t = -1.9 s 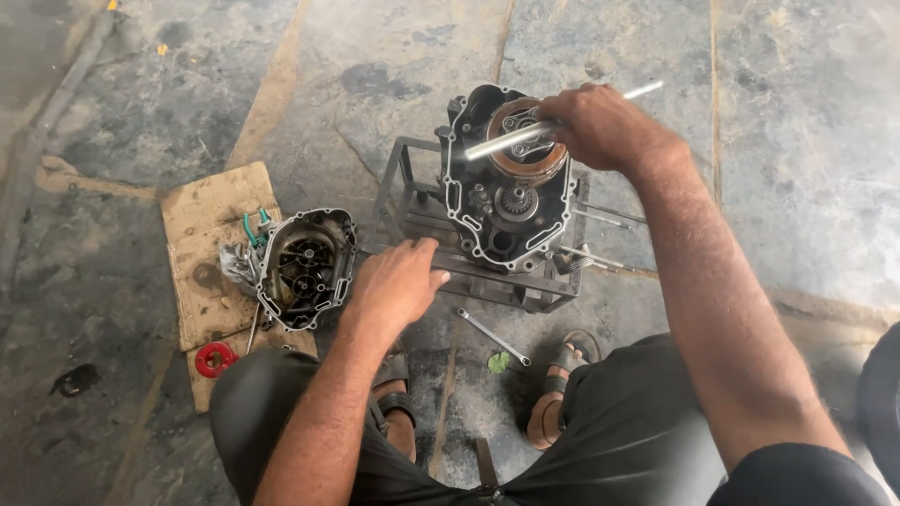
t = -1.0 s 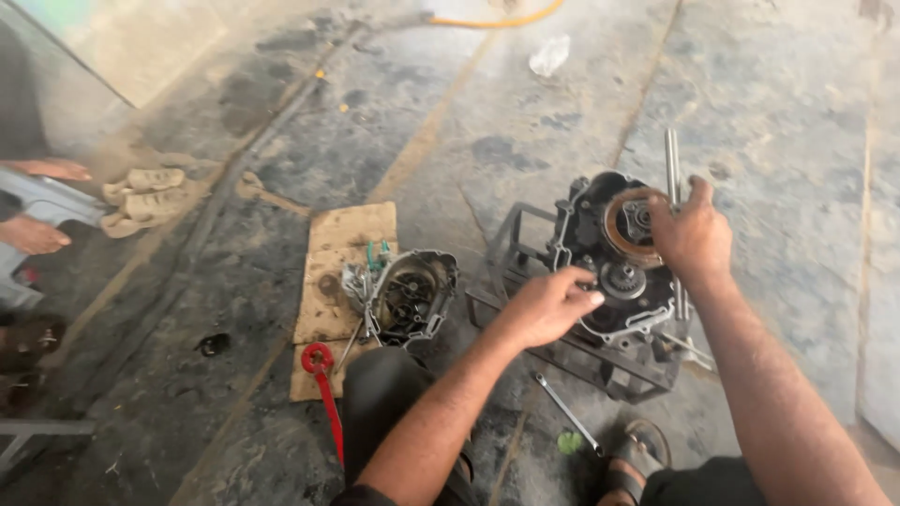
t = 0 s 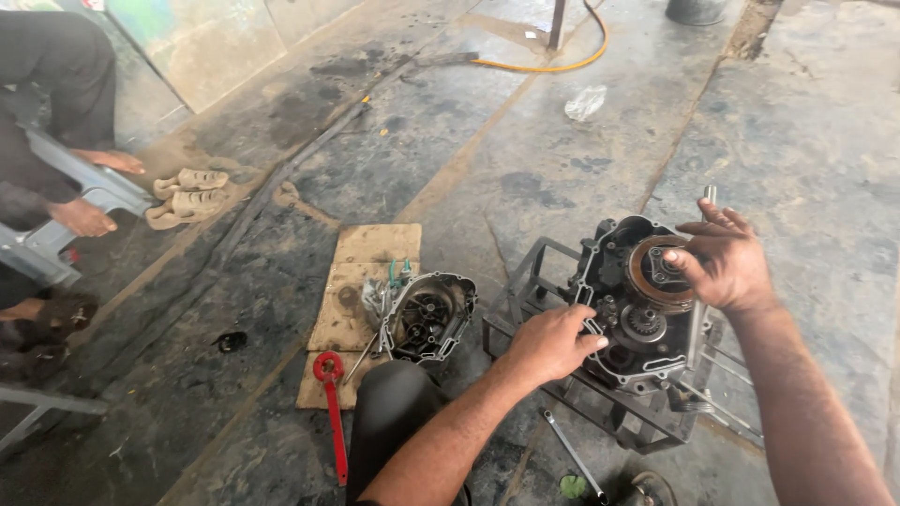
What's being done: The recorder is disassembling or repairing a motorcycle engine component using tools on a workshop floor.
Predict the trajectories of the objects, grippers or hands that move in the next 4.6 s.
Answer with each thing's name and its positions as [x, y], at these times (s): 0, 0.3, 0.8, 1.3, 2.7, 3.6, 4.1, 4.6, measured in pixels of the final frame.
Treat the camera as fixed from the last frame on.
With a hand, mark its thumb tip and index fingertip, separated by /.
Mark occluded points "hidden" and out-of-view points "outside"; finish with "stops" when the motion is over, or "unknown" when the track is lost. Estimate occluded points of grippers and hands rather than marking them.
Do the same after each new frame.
silver T-handle socket wrench: [702, 278] [716, 262] [699, 269] [708, 256] [738, 258] [711, 232] [713, 247] [694, 233]
left hand: [607, 341]/[591, 312] [609, 340]/[592, 312] [608, 339]/[591, 310] [613, 335]/[599, 303] [617, 336]/[599, 302] [615, 344]/[597, 309] [614, 339]/[596, 306] [632, 288]/[601, 253]
right hand: [664, 257]/[673, 241] [676, 238]/[715, 266] [656, 255]/[666, 247] [689, 257]/[691, 244] [716, 253]/[724, 254] [682, 235]/[682, 231] [685, 226]/[694, 205] [674, 230]/[715, 253]

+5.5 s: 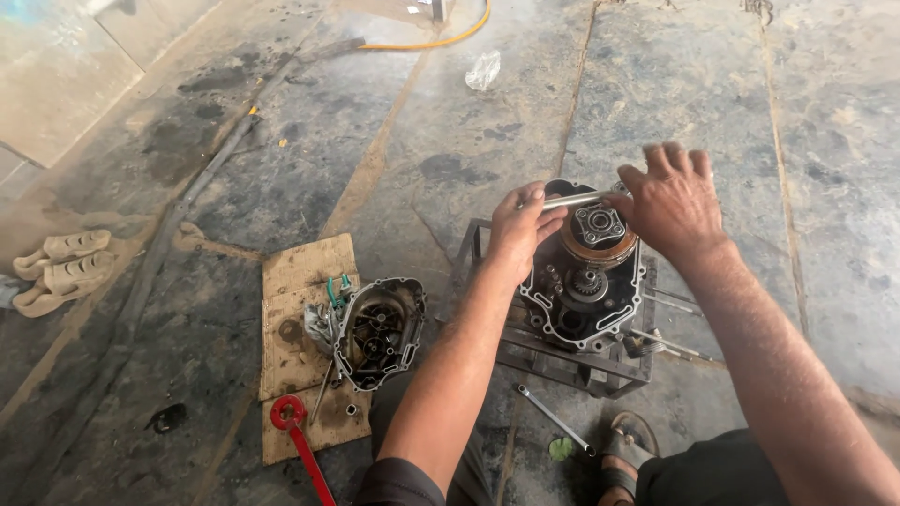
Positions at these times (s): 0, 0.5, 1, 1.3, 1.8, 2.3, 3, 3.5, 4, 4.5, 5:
left hand: [538, 193]/[543, 188] [551, 200]/[530, 186] [509, 219]/[490, 196] [498, 222]/[476, 198] [504, 224]/[479, 199] stops
right hand: [607, 205]/[638, 186] [606, 196]/[599, 162] [626, 197]/[596, 175] [624, 201]/[593, 177] [593, 198]/[616, 188] [591, 181]/[623, 152] [606, 192]/[600, 174] [619, 205]/[596, 175] [623, 198]/[573, 191] [621, 193]/[616, 190] [598, 206]/[608, 204]

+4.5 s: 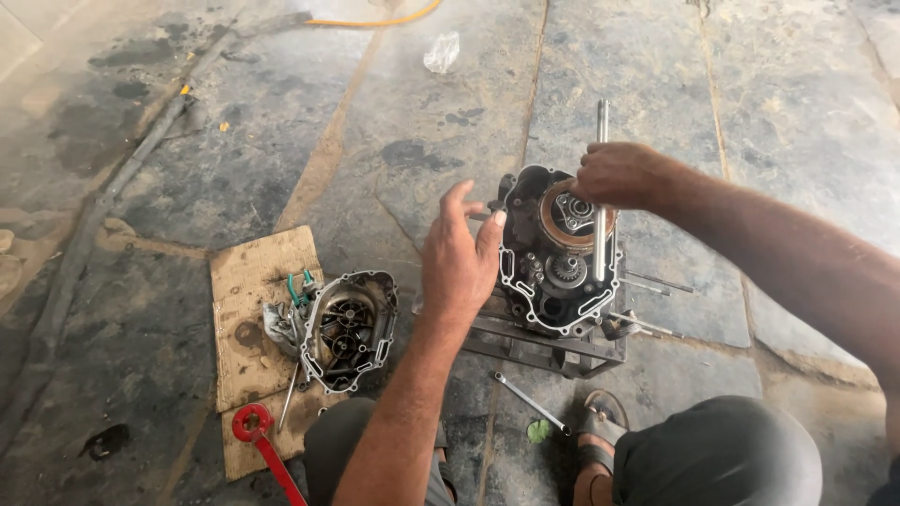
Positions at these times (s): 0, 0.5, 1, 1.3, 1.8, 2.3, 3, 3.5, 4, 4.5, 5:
silver T-handle socket wrench: [602, 188] [597, 177] [582, 178] [588, 175] [595, 163] [628, 161] [593, 192] [582, 187] [589, 187] [578, 193] [568, 201]
right hand: [601, 181]/[597, 178] [579, 194]/[588, 192] [542, 183]/[562, 177] [560, 192]/[551, 185] [587, 155]/[607, 140] [596, 165]/[593, 127] [568, 201]/[549, 179] [570, 189]/[549, 156] [587, 184]/[567, 164] [565, 196]/[535, 174] [554, 205]/[547, 152]

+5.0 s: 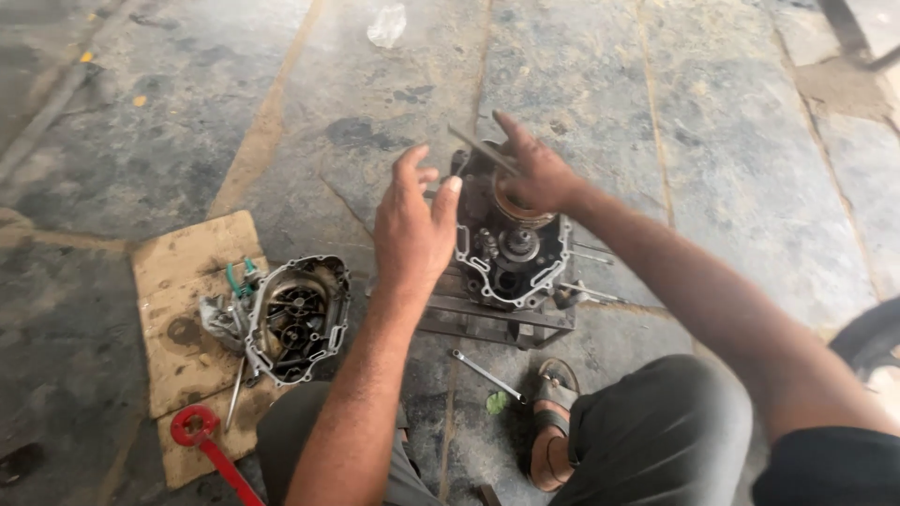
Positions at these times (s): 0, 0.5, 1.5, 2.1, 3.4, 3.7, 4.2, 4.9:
left hand: [456, 183]/[421, 148] [502, 229]/[486, 209] [454, 191]/[427, 174] [514, 222]/[503, 216] [451, 185]/[405, 164] [514, 241]/[487, 209] [509, 224]/[511, 220] [499, 230]/[496, 219]
right hand: [504, 176]/[496, 122] [492, 148]/[506, 107] [487, 172]/[498, 174] [518, 161]/[505, 172] [502, 180]/[526, 198] [494, 169]/[514, 163] [513, 158]/[521, 166] [513, 221]/[488, 161]

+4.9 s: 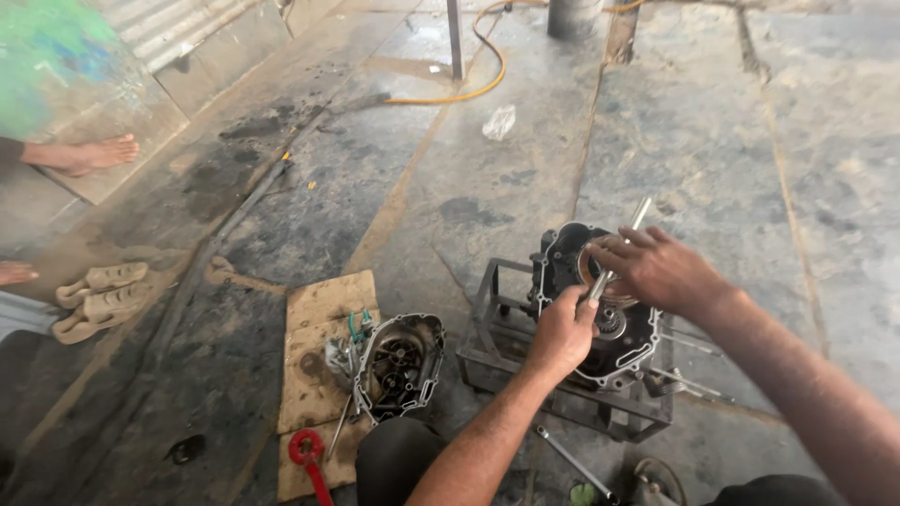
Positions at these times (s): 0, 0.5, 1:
left hand: [594, 304]/[593, 294] [581, 275]/[541, 232] [596, 322]/[572, 281]
right hand: [608, 296]/[585, 241] [602, 261]/[614, 259] [595, 246]/[597, 232]

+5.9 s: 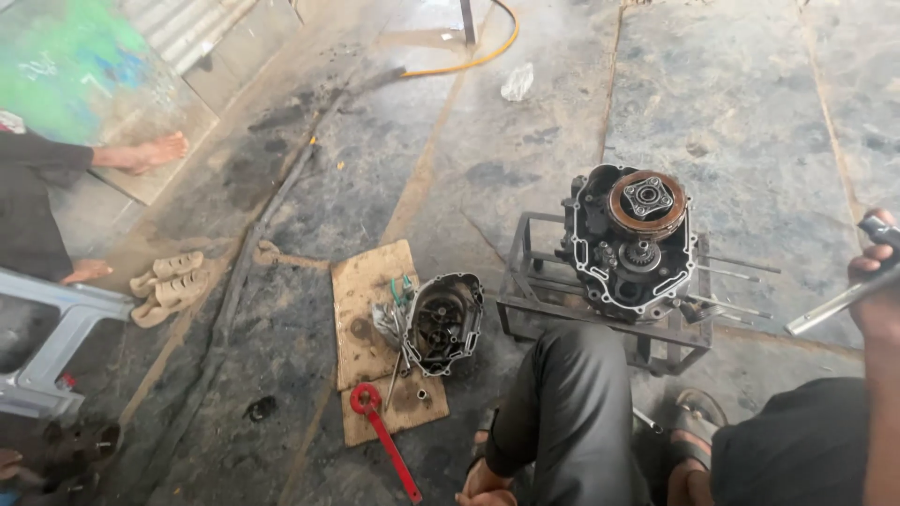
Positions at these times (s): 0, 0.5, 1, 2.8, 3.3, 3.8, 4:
silver T-handle socket wrench: [880, 282] [897, 293] outside outside outside [878, 280] [842, 266]
right hand: outside/[891, 237] outside outside outside outside [880, 257]/[875, 241] [816, 270]/[817, 238]

